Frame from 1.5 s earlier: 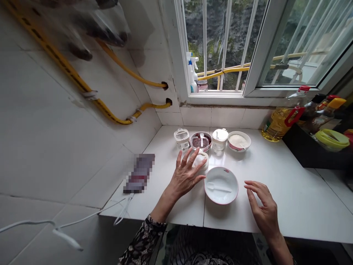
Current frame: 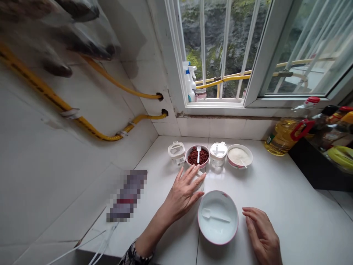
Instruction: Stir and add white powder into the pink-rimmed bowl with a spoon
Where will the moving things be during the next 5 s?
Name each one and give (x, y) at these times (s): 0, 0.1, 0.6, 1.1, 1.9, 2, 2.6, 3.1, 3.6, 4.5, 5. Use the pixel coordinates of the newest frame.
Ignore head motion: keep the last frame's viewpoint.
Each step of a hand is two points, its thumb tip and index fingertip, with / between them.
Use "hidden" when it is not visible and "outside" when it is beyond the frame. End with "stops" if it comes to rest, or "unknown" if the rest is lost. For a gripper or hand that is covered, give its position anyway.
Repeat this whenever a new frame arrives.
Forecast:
bowl of white powder with spoon: (239, 157) (239, 157) (239, 157) (242, 158) (274, 212) stops
clear lidded seasoning jar: (218, 155) (218, 155) (218, 155) (218, 155) (218, 155) (218, 155) (218, 157) (237, 157) (277, 179) (283, 185) (283, 185)
bowl of red beans with spoon: (197, 157) (197, 157) (197, 157) (197, 157) (197, 157) (197, 157) (197, 157) (197, 157) (197, 157) (197, 157) (223, 153)
left hand: (203, 191)/(206, 174) (202, 191)/(206, 173) (190, 196)/(185, 182) (179, 202)/(179, 192) (182, 194)/(178, 180) (186, 192)/(180, 176) (192, 190)/(186, 167) (190, 191)/(189, 166) (194, 193)/(193, 164) stops
right hand: (248, 220)/(242, 217) (249, 221)/(245, 226) (253, 165)/(251, 162) (250, 163)/(246, 164) (290, 224)/(279, 213) (291, 222)/(282, 214) (218, 162)/(218, 141) (240, 164)/(234, 149) (284, 189)/(267, 161) (206, 156)/(207, 159) (231, 154)/(230, 154)

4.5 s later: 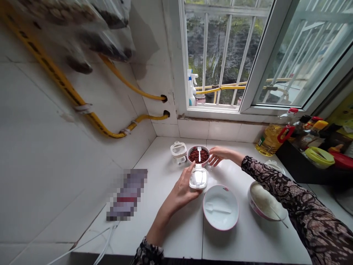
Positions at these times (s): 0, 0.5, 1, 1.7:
bowl of red beans with spoon: (199, 156) (222, 153) (246, 155) (245, 155)
right hand: (206, 156)/(207, 159) (228, 154)/(227, 154) (250, 157)/(251, 157) (182, 163)/(172, 147)

